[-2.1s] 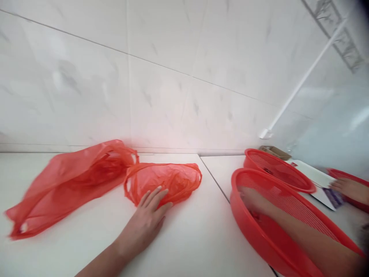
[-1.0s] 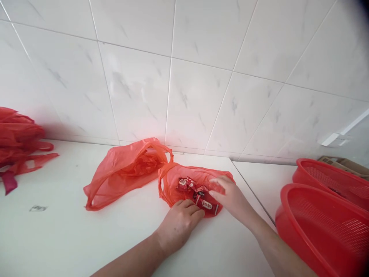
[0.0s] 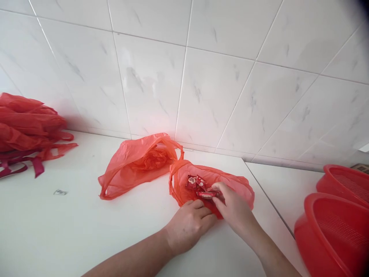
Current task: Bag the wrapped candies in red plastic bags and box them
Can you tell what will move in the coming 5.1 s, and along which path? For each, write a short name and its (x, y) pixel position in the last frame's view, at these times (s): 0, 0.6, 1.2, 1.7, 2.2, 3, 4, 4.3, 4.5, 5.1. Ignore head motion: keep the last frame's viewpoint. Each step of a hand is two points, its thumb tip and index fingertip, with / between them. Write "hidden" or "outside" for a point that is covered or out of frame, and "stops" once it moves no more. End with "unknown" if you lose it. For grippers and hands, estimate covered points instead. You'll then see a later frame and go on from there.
small red plastic bag: (209, 189) (209, 189) (225, 197) (239, 200) (234, 198) (238, 203) (236, 215) (230, 190) (232, 187) (238, 186)
handful of red wrapped candies: (202, 189) (203, 192) (212, 194) (211, 193) (216, 191) hidden (219, 200) hidden hidden hidden
left hand: (211, 220)/(214, 222) (210, 219)/(214, 222) (207, 201)/(215, 203) (226, 192)/(225, 195) (188, 172)/(193, 167) (227, 141)/(220, 130) (183, 175)/(179, 161) (177, 132)/(172, 125) (185, 119)/(178, 106) (173, 120)/(173, 129)
right hand: (217, 197)/(213, 193) (236, 200)/(233, 193) (249, 196)/(251, 193) (260, 194)/(254, 194) (266, 194)/(258, 187) (238, 206)/(235, 190) (270, 205)/(271, 206) (299, 154)/(303, 156) (308, 137)/(311, 139) (300, 146)/(295, 149)

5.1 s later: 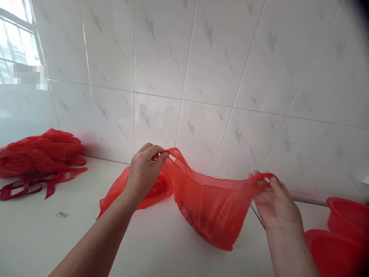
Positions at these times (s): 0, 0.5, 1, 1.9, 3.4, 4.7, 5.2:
small red plastic bag: (212, 208) (210, 212) (216, 221) (218, 225) (222, 227) outside outside
left hand: (166, 153)/(166, 159) (209, 182)/(208, 185) (206, 197)/(215, 200) (204, 198)/(207, 201) (207, 253)/(203, 262) outside/(26, 253) (139, 226)/(150, 212)
right hand: (269, 175)/(269, 177) (234, 185)/(230, 171) (223, 182)/(215, 195) (221, 194)/(213, 186) (224, 201)/(224, 197) (223, 203)/(221, 201) (221, 206)/(219, 204)

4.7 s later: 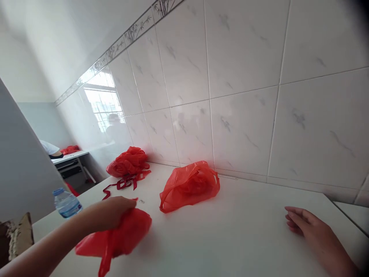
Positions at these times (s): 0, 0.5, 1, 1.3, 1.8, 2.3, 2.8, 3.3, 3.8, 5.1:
small red plastic bag: (118, 235) (99, 226) stops
large red plastic bag: (188, 186) (188, 186) (195, 188) (198, 189) (200, 190) (202, 186) (186, 197) stops
small red plastic bag: (197, 185) (197, 185) (197, 185) (203, 193) (208, 203) (204, 202) (246, 191) (261, 256) (273, 262) (257, 233)
left hand: (120, 216)/(129, 219) (188, 218)/(195, 207) unknown
right hand: (287, 212)/(286, 210) (285, 215)/(283, 213) (285, 213)/(282, 212) (276, 211)/(273, 212) (221, 218)/(229, 199) (222, 210)/(222, 199) (274, 212)/(256, 206) (266, 225)/(262, 230) (310, 225)/(302, 227) (272, 274)/(248, 233)

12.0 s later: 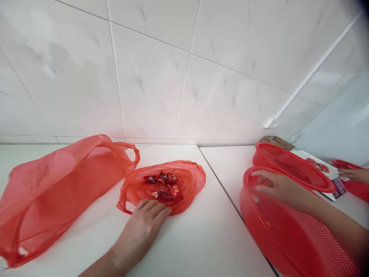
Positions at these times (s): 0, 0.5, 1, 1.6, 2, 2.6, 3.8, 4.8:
small red plastic bag: (164, 187) (164, 187) (164, 187) (164, 187) (164, 187) (170, 185) (180, 202) (173, 199)
few small wrapped candies: (255, 199) hidden hidden (164, 184) (164, 184) hidden hidden hidden
left hand: (164, 216)/(171, 214) (163, 218)/(170, 215) (164, 217)/(169, 220) (164, 218)/(168, 221) (141, 202)/(139, 183) (106, 150)/(96, 135) (166, 183)/(171, 188) (151, 188)/(154, 196)

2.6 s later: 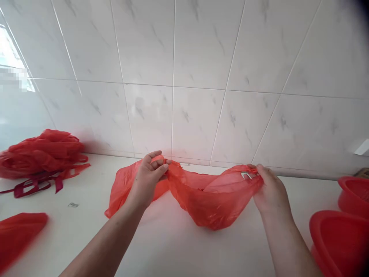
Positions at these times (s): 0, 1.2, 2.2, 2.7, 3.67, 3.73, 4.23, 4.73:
small red plastic bag: (210, 199) (219, 215) (212, 213) (208, 214) (216, 212) (217, 213) (210, 212) (165, 172)
left hand: (169, 163)/(163, 153) (206, 197)/(211, 203) (193, 198)/(196, 206) (190, 221)/(192, 215) (204, 212)/(212, 202) (202, 212)/(212, 204) (205, 221)/(210, 215) (138, 169)/(146, 168)
right hand: (255, 166)/(255, 171) (214, 181)/(218, 203) (218, 185)/(212, 184) (229, 189)/(227, 186) (218, 200)/(217, 203) (214, 201)/(215, 204) (207, 209)/(209, 209) (216, 198)/(215, 199)

